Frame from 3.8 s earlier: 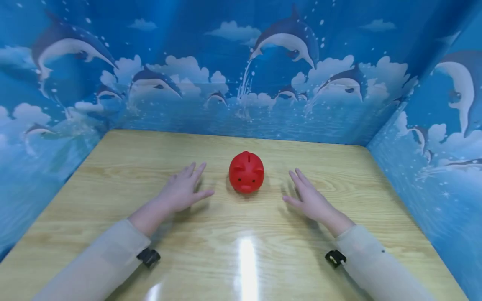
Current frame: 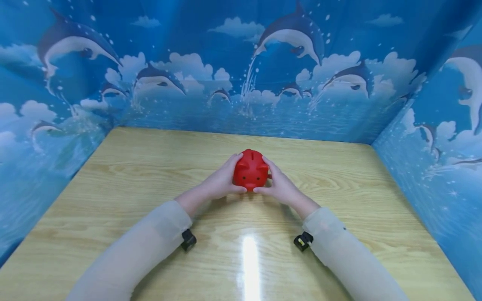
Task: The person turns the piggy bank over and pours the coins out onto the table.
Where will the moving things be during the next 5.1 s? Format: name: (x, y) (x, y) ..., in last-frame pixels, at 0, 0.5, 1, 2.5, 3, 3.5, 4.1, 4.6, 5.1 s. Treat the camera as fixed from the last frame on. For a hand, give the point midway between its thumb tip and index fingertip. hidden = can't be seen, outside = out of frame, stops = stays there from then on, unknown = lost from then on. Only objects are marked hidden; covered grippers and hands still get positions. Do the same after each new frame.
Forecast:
red piggy bank: (251, 171) (251, 171) (253, 174) (254, 177) (256, 179) (255, 179) stops
left hand: (245, 171) (242, 172) (245, 175) (247, 175) (249, 176) (246, 174) (246, 174) (247, 180) (247, 182)
right hand: (257, 172) (257, 173) (258, 175) (261, 178) (263, 181) stops

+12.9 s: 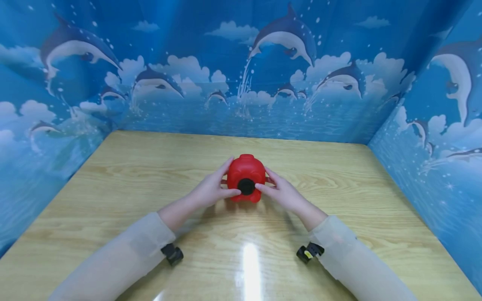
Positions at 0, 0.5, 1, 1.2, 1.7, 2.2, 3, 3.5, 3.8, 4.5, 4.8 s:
right hand: (256, 174) (257, 174) (257, 172) (257, 172) (258, 172) (258, 171) (260, 168) (251, 177) (249, 179) stops

